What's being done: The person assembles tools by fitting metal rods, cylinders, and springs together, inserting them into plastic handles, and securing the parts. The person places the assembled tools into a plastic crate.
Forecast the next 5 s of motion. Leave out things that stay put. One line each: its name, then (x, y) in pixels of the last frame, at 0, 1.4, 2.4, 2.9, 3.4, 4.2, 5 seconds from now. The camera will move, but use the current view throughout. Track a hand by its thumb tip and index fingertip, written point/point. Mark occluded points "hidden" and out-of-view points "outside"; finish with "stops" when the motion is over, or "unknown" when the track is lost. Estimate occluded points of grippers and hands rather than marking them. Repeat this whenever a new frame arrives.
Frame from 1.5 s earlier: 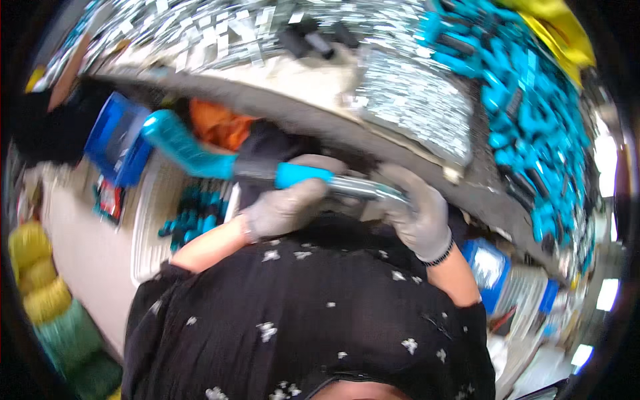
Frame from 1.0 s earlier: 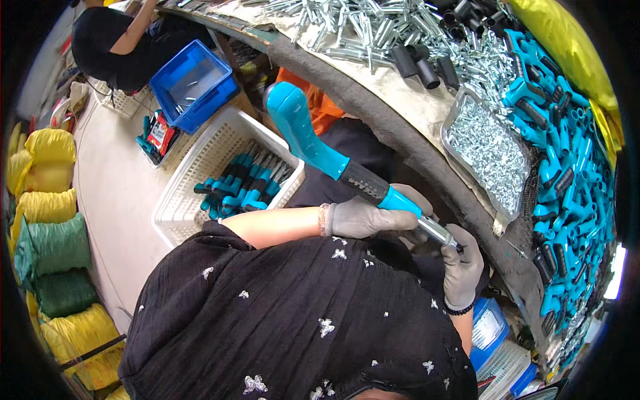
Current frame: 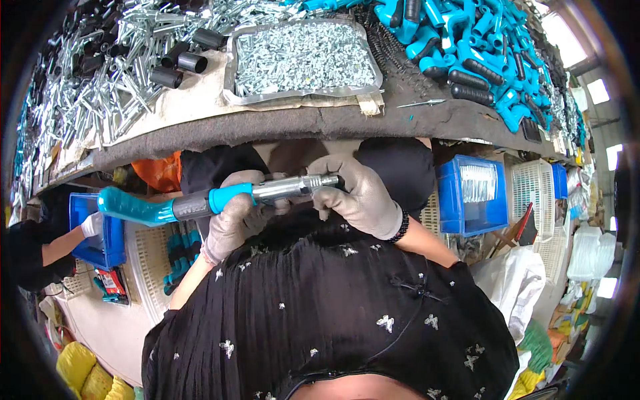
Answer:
teal and black nail gun tool with metal barrel: (204, 203) (203, 205) (327, 158) (324, 166) hidden hidden (357, 192)
left hand: (239, 199)/(257, 175) (249, 199)/(262, 176) (280, 136)/(276, 129) (319, 182)/(314, 167) (291, 170)/(276, 154) (308, 159)/(309, 136) (286, 195)/(283, 184)
right hand: (321, 180)/(308, 175) (311, 181)/(310, 187) (352, 159)/(361, 153) (327, 175)/(329, 161) (320, 175)/(323, 169) (308, 168)/(308, 172) (407, 217)/(406, 194)

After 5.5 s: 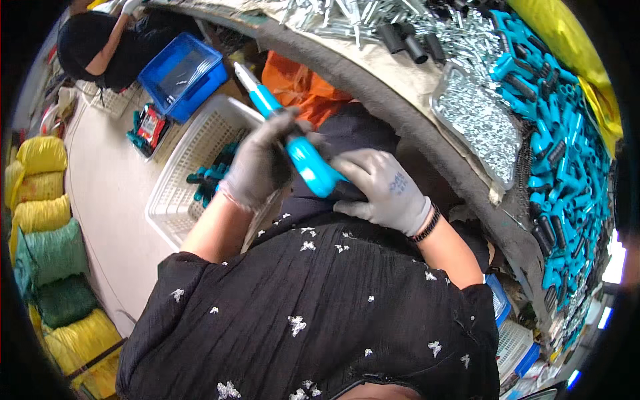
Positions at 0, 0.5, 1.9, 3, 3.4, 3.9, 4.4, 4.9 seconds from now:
slotted metal cylinder: hidden hidden hidden (402, 201) (423, 204) (397, 185) (410, 181) (414, 213)
small metal tube insert: hidden hidden hidden (417, 212) (445, 218) hidden hidden hidden
left hand: (283, 119)/(295, 115) (259, 173)/(255, 174) (391, 8)/(397, 2) (395, 207)/(410, 194) (400, 205)/(411, 192) (379, 177)/(387, 166) (392, 165)/(397, 169) (399, 212)/(401, 203)
right hand: (351, 199)/(344, 166) (418, 215)/(421, 203) (443, 30)/(441, 31) (422, 219)/(431, 223) (449, 222)/(451, 229) (513, 207)/(523, 205) (499, 215)/(497, 203) (440, 197)/(432, 194)

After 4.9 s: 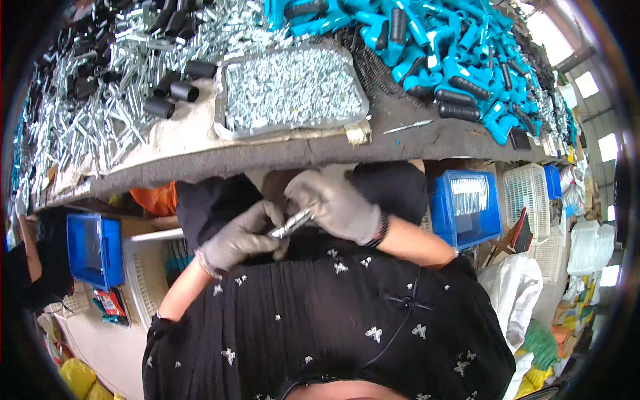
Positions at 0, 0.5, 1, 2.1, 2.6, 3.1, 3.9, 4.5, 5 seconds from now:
slotted metal cylinder: (290, 225) (250, 205) (237, 210) (191, 220) (147, 268) (168, 282) (189, 255) stops
teal plastic sleeve: hidden hidden (480, 43) (330, 86) (296, 78) (306, 79) stops
left hand: (277, 237)/(276, 226) (249, 226)/(253, 205) (228, 223)/(230, 212) (196, 236)/(190, 209) (154, 277)/(150, 264) (172, 277)/(174, 275) (198, 255)/(198, 254) stops
right hand: (295, 195)/(295, 192) (329, 50)/(332, 54) (469, 37)/(467, 37) (349, 104)/(354, 81) (330, 66)/(328, 59) (385, 92)/(392, 75) (371, 98)/(374, 86) (371, 103)/(371, 96) (366, 102)/(366, 97)

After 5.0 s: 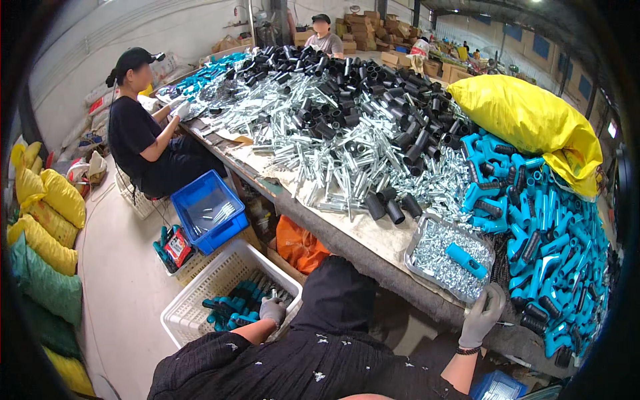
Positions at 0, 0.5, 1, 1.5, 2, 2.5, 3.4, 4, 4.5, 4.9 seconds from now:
slotted metal cylinder: (274, 295) (273, 295) (274, 294) (275, 295) (274, 293) (274, 294) (273, 294) (270, 292) (350, 290) (385, 316)
left hand: (281, 303)/(281, 302) (281, 302)/(280, 302) (282, 301)/(281, 300) (284, 302)/(283, 301) (283, 301)/(282, 300) (282, 301)/(281, 300) (281, 301)/(280, 301) (275, 299)/(276, 296) (343, 305)/(347, 285) (375, 323)/(388, 321)
right hand: (486, 293)/(488, 290) (485, 294)/(487, 290) (486, 293)/(488, 289) (485, 293)/(488, 288) (486, 291)/(488, 288) (486, 291)/(487, 289) (485, 293)/(487, 290) (484, 292)/(484, 289) (488, 292)/(489, 288) (532, 345)/(535, 341)

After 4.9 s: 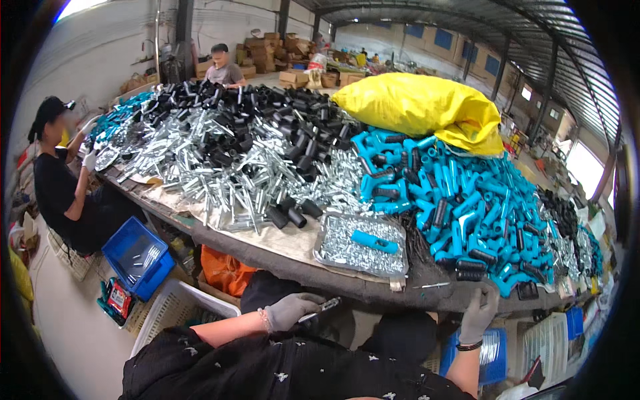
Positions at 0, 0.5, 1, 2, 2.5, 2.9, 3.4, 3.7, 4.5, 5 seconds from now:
slotted metal cylinder: (320, 309) (320, 311) (316, 312) (349, 318) (313, 305) (318, 316) (319, 321) (322, 320) (327, 320) (318, 315)
metal rod with thin pin end: hidden hidden hidden (418, 328) (340, 314) (365, 319) (356, 315) (352, 314) hidden hidden
left hand: (314, 318)/(324, 312) (322, 307)/(329, 307) (315, 310)/(322, 307) (338, 326)/(344, 325) (310, 320)/(307, 319) (312, 329)/(316, 317) (307, 330)/(311, 320) (309, 327)/(308, 321) (313, 324)/(310, 319) (307, 319)/(303, 318)
right hand: (479, 292)/(481, 289) (498, 368)/(499, 367) (472, 352)/(474, 350) (416, 330)/(414, 326) (336, 319)/(334, 316) (367, 320)/(367, 317) (350, 316)/(353, 317) (342, 316)/(345, 317) (349, 310)/(348, 311) (378, 251)/(385, 240)

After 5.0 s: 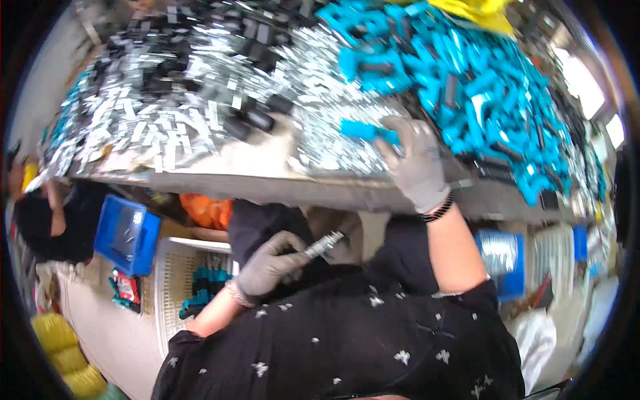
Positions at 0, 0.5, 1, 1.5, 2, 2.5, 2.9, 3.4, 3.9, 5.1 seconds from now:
slotted metal cylinder: (318, 248) (300, 252) (309, 258) (309, 282) (298, 274) (293, 256) (278, 262) (283, 270) (283, 277) hidden
teal plastic sleeve: (370, 132) (397, 157) (381, 233) (356, 259) (338, 257) (323, 220) (303, 224) (307, 234) (310, 243) (320, 262)
left hand: (305, 257)/(301, 254) (295, 255)/(295, 252) (297, 259)/(296, 258) (321, 266)/(318, 265) (317, 240)/(319, 239) (312, 220)/(327, 221) (293, 220)/(307, 230) (300, 230)/(316, 234) (303, 249)/(317, 234) (310, 272)/(321, 256)
right hand: (381, 150)/(388, 134) (406, 172)/(408, 147) (394, 229)/(390, 222) (368, 251)/(364, 245) (345, 247)/(344, 245) (354, 136)/(356, 133) (326, 196)/(324, 193) (320, 225)/(323, 219) (319, 244)/(323, 236) (325, 272)/(325, 251)

